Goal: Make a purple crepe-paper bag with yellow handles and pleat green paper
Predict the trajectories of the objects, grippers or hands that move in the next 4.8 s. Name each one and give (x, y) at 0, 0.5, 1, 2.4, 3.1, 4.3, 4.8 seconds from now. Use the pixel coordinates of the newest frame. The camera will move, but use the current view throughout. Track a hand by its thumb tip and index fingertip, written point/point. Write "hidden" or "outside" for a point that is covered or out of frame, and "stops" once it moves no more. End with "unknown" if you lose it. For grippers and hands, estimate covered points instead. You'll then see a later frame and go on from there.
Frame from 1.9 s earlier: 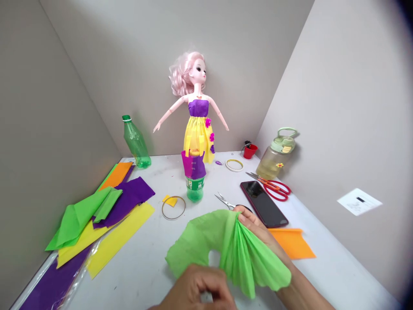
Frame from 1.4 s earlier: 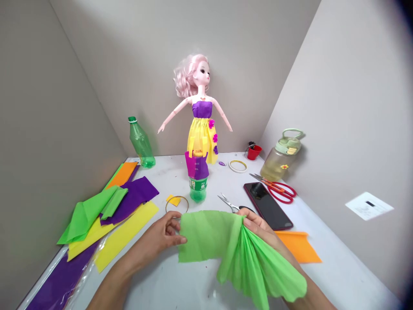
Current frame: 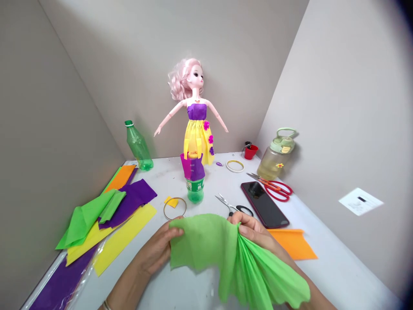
pleated green crepe paper strip: (237, 256) (232, 258) (217, 255) (212, 263) (214, 265) (218, 267) (218, 267)
left hand: (186, 231)/(187, 225) (193, 238)/(195, 231) (189, 224)/(194, 229) (208, 242)/(204, 248) (208, 243)/(206, 246) (210, 243)/(205, 249) (210, 243)/(206, 250)
right hand: (240, 229)/(235, 229) (234, 227)/(231, 228) (219, 230)/(221, 234) (210, 239)/(213, 242) (209, 241)/(210, 242) (206, 247)/(213, 248) (206, 246)/(211, 247)

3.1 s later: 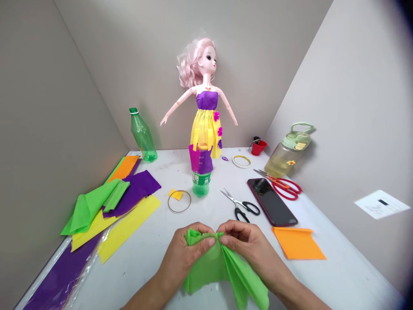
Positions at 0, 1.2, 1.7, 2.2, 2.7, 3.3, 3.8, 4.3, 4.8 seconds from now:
pleated green crepe paper strip: (223, 261) (228, 264) (228, 264) (227, 262) (228, 259) (229, 266) (230, 262) (229, 265) (229, 267)
left hand: (217, 239)/(213, 241) (218, 239)/(212, 244) (218, 239)/(213, 245) (220, 241)/(209, 245) (216, 236)/(211, 244) (221, 251)/(208, 248) (217, 238)/(212, 244) stops
right hand: (218, 237)/(218, 238) (216, 243)/(221, 244) (216, 242)/(220, 243) (218, 239)/(220, 242) (221, 239)/(224, 241) (222, 240)/(224, 241) (221, 239)/(224, 242) (219, 244)/(222, 247) (218, 244)/(220, 241)

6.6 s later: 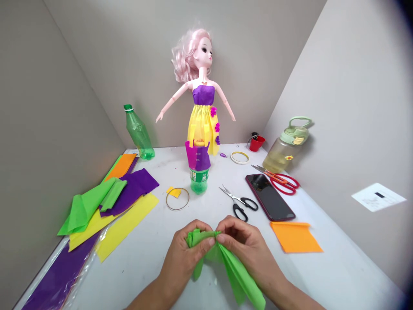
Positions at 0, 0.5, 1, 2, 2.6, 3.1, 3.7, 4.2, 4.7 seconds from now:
pleated green crepe paper strip: (227, 260) (226, 264) (217, 260) (219, 264) (216, 264) (217, 265) (219, 266) stops

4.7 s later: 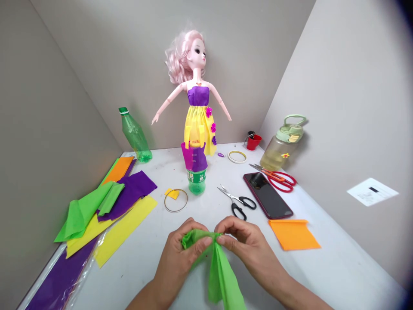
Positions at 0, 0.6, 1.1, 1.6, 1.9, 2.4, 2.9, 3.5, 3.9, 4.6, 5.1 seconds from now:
pleated green crepe paper strip: (219, 265) (220, 268) (220, 268) (220, 264) (221, 267) (221, 269) (221, 269) (219, 265) (232, 258) (242, 245) (245, 245)
left hand: (212, 235)/(208, 243) (213, 238)/(209, 244) (213, 240)/(212, 242) (213, 238)/(210, 243) (210, 235)/(206, 242) (209, 236)/(206, 241) (212, 237)/(210, 242) (213, 239)/(210, 244) (210, 236)/(202, 239) (221, 247)/(223, 233) (229, 259)/(232, 241)
right hand: (216, 235)/(219, 240) (215, 241)/(219, 244) (215, 243)/(215, 240) (217, 235)/(218, 239) (217, 238)/(220, 242) (216, 242)/(219, 246) (215, 245)/(218, 248) (214, 245)/(217, 244) (224, 228)/(227, 230) (239, 216)/(238, 213) (243, 214)/(243, 211)

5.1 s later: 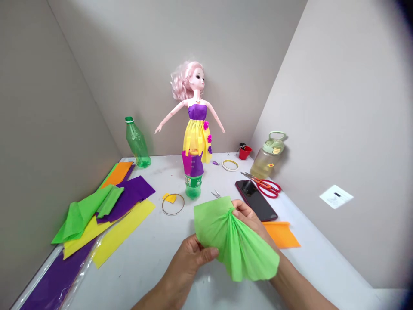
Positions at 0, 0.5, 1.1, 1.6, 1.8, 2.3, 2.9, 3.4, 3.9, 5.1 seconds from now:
pleated green crepe paper strip: (235, 239) (234, 237) (246, 205) hidden hidden hidden (210, 246) (224, 236) (209, 240) (209, 248)
left hand: (221, 249)/(225, 237) (220, 249)/(224, 247) (203, 226)/(204, 232) (184, 209)/(189, 217) (187, 210)/(191, 220) (189, 211)/(188, 219) (184, 212)/(180, 209) (178, 240)/(186, 247) (182, 236)/(189, 239) (185, 249)/(193, 244)
right hand: (233, 212)/(234, 211) (234, 210)/(234, 209) (243, 195)/(242, 195) (212, 272)/(208, 269) (202, 261)/(205, 261) (204, 262)/(204, 257) (211, 224)/(213, 224) (224, 211)/(225, 212) (213, 218)/(215, 221) (214, 221)/(217, 224)

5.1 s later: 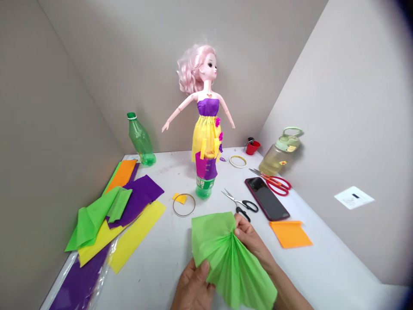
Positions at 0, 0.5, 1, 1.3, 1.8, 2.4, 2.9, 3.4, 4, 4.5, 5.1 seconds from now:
pleated green crepe paper strip: (231, 257) (229, 251) (226, 271) (222, 271) (211, 263) (211, 257) (209, 260) (212, 257) (212, 259) (213, 260) (214, 261)
left hand: (207, 260)/(212, 252) (228, 280)/(228, 253) (184, 306)/(193, 260) (219, 260)/(214, 225) (214, 243)/(209, 239) (206, 240)/(196, 242) (208, 242)/(203, 247) (213, 244)/(210, 241) (211, 237)/(210, 245) (211, 238)/(210, 246) (215, 243)/(211, 242)
right hand: (235, 230)/(235, 230) (234, 228)/(236, 229) (222, 249)/(224, 245) (212, 248)/(217, 251) (210, 236)/(211, 242) (214, 230)/(215, 227) (213, 236)/(214, 239) (212, 235)/(214, 233) (214, 236)/(210, 236) (213, 235)/(216, 238) (215, 235)/(217, 230)

